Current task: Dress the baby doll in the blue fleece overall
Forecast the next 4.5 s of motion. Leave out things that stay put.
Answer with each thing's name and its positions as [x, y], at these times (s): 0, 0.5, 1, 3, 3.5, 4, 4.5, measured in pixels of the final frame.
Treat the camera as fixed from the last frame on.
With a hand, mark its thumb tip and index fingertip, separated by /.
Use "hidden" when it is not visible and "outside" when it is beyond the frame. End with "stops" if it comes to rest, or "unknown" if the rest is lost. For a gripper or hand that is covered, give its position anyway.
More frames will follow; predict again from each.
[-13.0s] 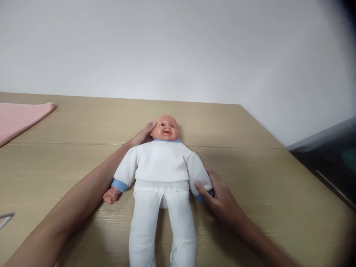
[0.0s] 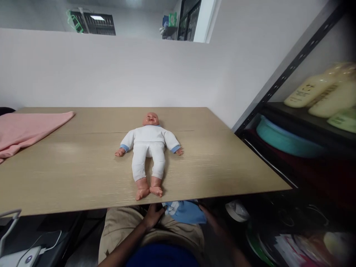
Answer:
blue fleece overall: [185, 212] [182, 224] [173, 235] [140, 236] [147, 225] [143, 228] [148, 219]
left hand: [167, 206]/[164, 200] [160, 222]/[157, 215] [159, 244]/[164, 206] [149, 222]/[146, 201] [140, 211]/[145, 184] [135, 198]/[144, 188] [135, 206]/[146, 200]
right hand: [200, 209]/[196, 210] [196, 210]/[195, 203] [189, 242]/[168, 231] unknown

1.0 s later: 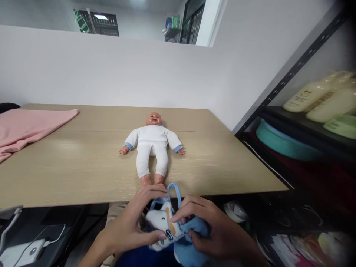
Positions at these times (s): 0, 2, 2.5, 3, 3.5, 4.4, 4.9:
blue fleece overall: [178, 227] [148, 226] [153, 218] [150, 220] [154, 212] [150, 199] [150, 194]
left hand: [165, 235]/[168, 201] [156, 214]/[153, 194] [147, 204]/[150, 180] [142, 192]/[149, 184] [143, 199]/[151, 195] [140, 209]/[149, 192] [137, 187]/[136, 182]

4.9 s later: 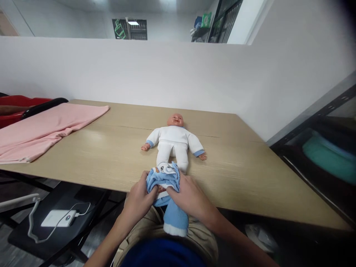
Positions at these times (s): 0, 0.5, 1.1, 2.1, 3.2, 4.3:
blue fleece overall: [169, 195] [170, 192] [172, 192] [174, 170] [182, 170] [183, 177]
left hand: [156, 185]/[155, 180] [158, 181]/[160, 179] [158, 187]/[158, 174] [160, 171]/[159, 171] [181, 160]/[180, 156] [177, 175]/[178, 176]
right hand: [169, 184]/[165, 173] [171, 183]/[168, 173] [172, 191]/[171, 170] [171, 170]/[170, 162] [186, 164]/[182, 157] [191, 177]/[180, 172]

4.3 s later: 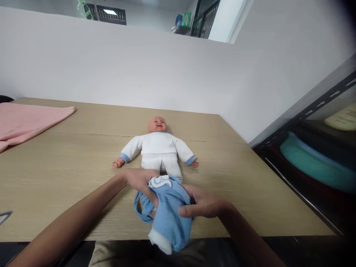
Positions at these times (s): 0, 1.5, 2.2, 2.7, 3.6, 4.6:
blue fleece overall: [167, 209] [168, 196] [179, 211] [182, 211] [173, 199] [166, 194]
left hand: [159, 210]/[161, 204] [164, 205]/[174, 193] [172, 210]/[173, 198] [173, 207]/[177, 194] [167, 205]/[169, 191] [149, 196]/[146, 187]
right hand: [178, 214]/[164, 200] [176, 190]/[171, 177] [192, 215]/[190, 207] [195, 213]/[193, 207] [188, 200]/[185, 192] [185, 181]/[183, 180]

